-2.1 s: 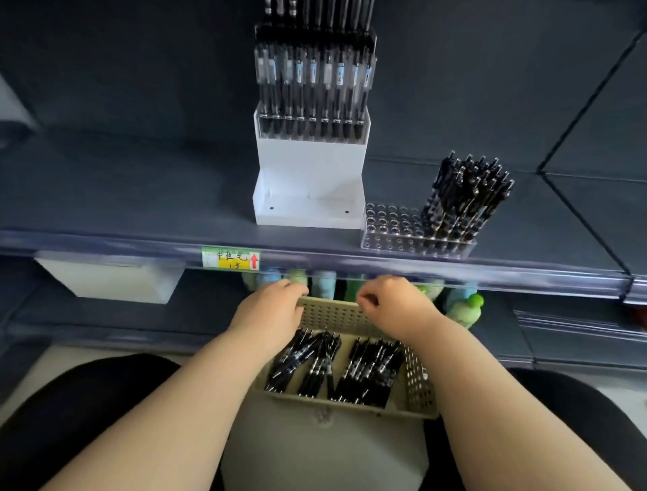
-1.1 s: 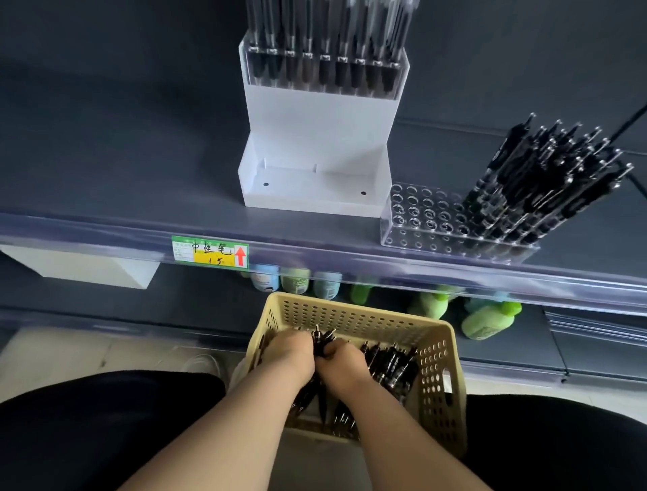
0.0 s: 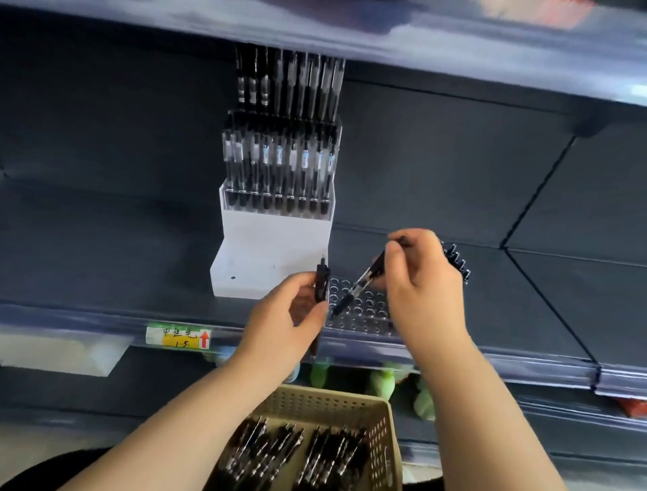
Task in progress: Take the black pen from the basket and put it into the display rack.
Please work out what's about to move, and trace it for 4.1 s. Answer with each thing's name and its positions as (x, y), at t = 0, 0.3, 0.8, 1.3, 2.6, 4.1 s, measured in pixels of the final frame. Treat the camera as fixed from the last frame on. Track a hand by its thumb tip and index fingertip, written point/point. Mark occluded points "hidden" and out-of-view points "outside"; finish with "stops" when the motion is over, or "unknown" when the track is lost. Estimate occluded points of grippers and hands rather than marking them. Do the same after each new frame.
black retractable pen: (368, 276) (402, 222) (397, 253) (388, 260) hidden hidden
black retractable pen: (320, 299) (364, 226) (355, 229) (350, 231) (391, 279) hidden
left hand: (330, 303)/(329, 277) (367, 236)/(376, 210) (360, 234)/(362, 213) (354, 233)/(355, 211) (393, 267)/(397, 255) (340, 271)/(343, 256)
right hand: (389, 242)/(385, 238) (421, 194)/(422, 187) (402, 224)/(407, 219) (404, 229)/(396, 227) (409, 224)/(400, 222) (354, 263)/(348, 252)

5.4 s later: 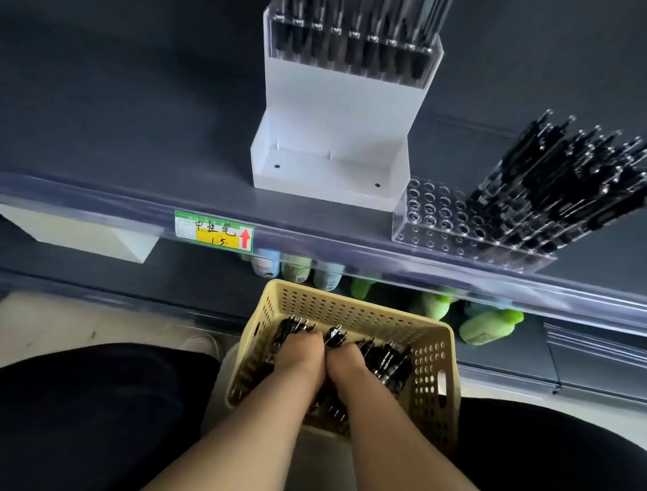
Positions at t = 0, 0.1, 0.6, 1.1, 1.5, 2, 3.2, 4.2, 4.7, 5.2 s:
black retractable pen: hidden hidden (350, 326) (589, 152) (644, 101) (584, 130) (548, 155) hidden hidden hidden
black retractable pen: hidden hidden (333, 327) (450, 185) (516, 121) (511, 128) (509, 130) (535, 166) (517, 202) hidden
left hand: (312, 338)/(309, 345) (310, 338)/(308, 340) (323, 306)/(340, 335) (458, 189)/(470, 147) (536, 118)/(541, 87) (528, 125)/(524, 102) (527, 128)/(528, 105) (553, 168)/(559, 143) (539, 199)/(519, 187) (405, 256)/(416, 228)
right hand: (314, 348)/(318, 358) (318, 346)/(319, 358) (341, 325)/(349, 318) (581, 102)/(611, 75) outside (592, 87)/(577, 74) (584, 133)/(543, 117) (619, 132)/(553, 110) (633, 123)/(570, 99) (498, 227)/(447, 207)

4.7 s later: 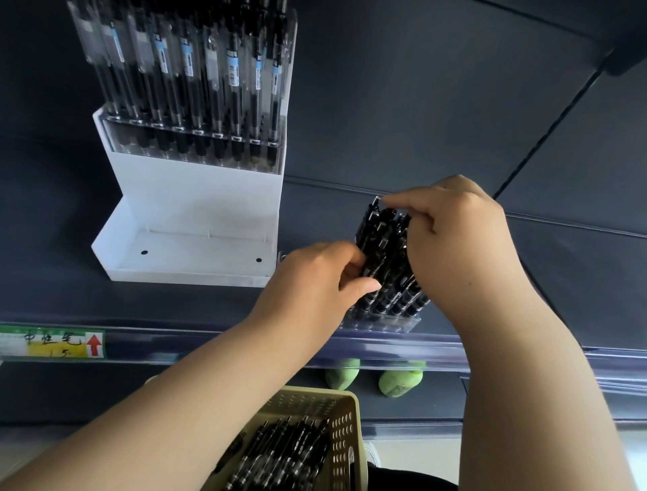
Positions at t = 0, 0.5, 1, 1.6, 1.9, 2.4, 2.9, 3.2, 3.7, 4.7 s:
black retractable pen: hidden hidden hidden hidden hidden (246, 424) (263, 339) (309, 212) (361, 195) (334, 225)
black retractable pen: hidden hidden hidden hidden hidden (227, 423) (223, 360) (265, 230) (316, 197) (308, 203)
left hand: (379, 276)/(366, 264) (263, 348)/(273, 317) (160, 465)/(185, 435) (196, 459)/(224, 435) (218, 438)/(217, 437) (215, 433)/(221, 404) (236, 369)/(229, 351) (287, 217)/(287, 188) (328, 187)/(327, 166) (317, 194)/(318, 175)
right hand: (429, 211)/(383, 190) (324, 322)/(285, 301) outside/(266, 469) (246, 463)/(245, 462) (235, 442)/(247, 449) (229, 434)/(243, 424) (269, 312)/(259, 299) (353, 146)/(356, 131) (381, 155)/(381, 147) (377, 189)/(343, 183)

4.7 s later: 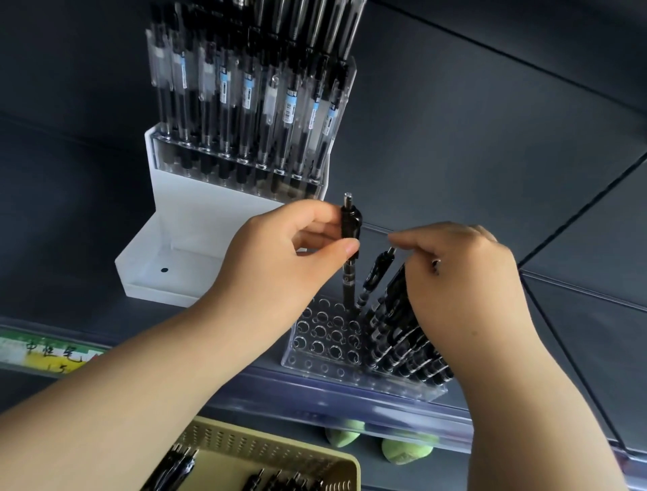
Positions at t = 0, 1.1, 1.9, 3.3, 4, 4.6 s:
black retractable pen: (349, 253) (375, 288) (379, 287) hidden hidden hidden
left hand: (360, 244)/(364, 225) (393, 277)/(395, 258) (389, 285)/(386, 269) outside (154, 488)/(164, 471) (173, 472)/(183, 439)
right hand: (422, 246)/(385, 233) (466, 249)/(428, 229) (472, 270)/(415, 260) outside outside (188, 458)/(192, 470)

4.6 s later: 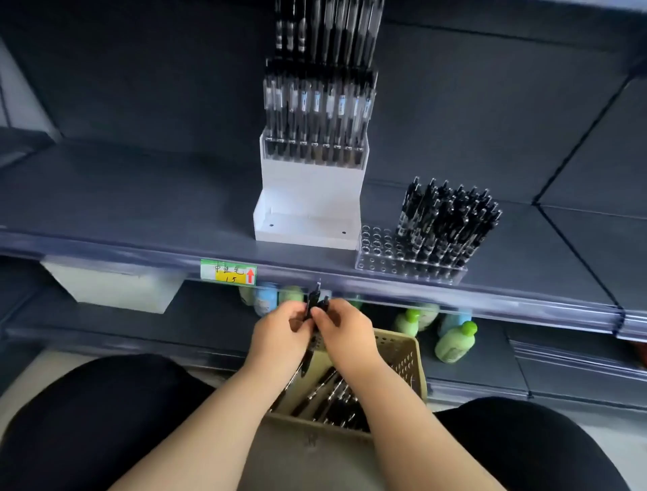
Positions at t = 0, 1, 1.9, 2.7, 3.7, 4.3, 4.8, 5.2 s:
black retractable pen: (322, 309) (417, 196) (416, 209) hidden hidden hidden hidden hidden
black retractable pen: (312, 304) (384, 192) (405, 212) (413, 224) hidden hidden hidden hidden
left hand: (308, 316)/(309, 304) (390, 196)/(387, 186) (411, 211)/(411, 199) (418, 224)/(418, 209) (333, 255)/(342, 235) (280, 354)/(294, 352) (293, 370)/(296, 355) (284, 385)/(295, 364)
right hand: (316, 306)/(317, 316) (417, 177)/(420, 172) (425, 184)/(416, 180) (431, 180)/(421, 177) (361, 266)/(353, 262) (344, 362)/(330, 356) (334, 373)/(324, 358) (343, 380)/(334, 369)

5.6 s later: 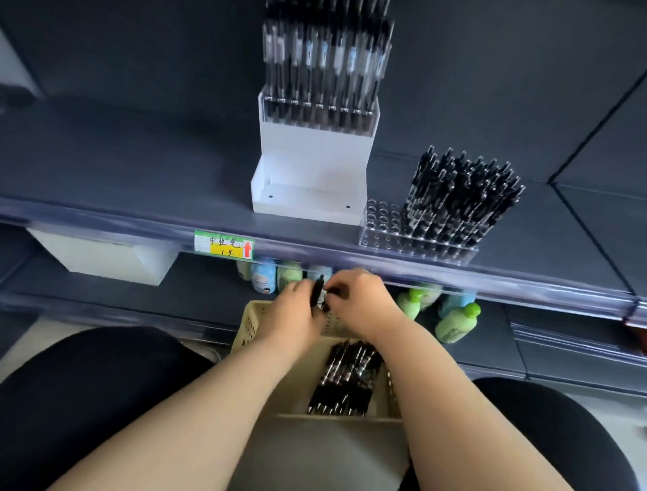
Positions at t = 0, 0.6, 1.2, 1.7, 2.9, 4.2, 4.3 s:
black retractable pen: (333, 293) (411, 129) (416, 149) (413, 158) (413, 158) hidden hidden
black retractable pen: (316, 297) (385, 142) (387, 151) (388, 153) (408, 173) (405, 179) (405, 179)
left hand: (317, 303)/(316, 286) (388, 142)/(389, 132) (390, 156)/(392, 147) (391, 159)/(393, 149) (411, 178)/(411, 147) (386, 177)/(385, 167) (385, 178)/(382, 168)
right hand: (331, 295)/(323, 287) (433, 109)/(426, 97) (434, 132)/(431, 119) (430, 142)/(423, 133) (437, 142)/(429, 133) (452, 149)/(421, 148) (452, 146)/(421, 142)

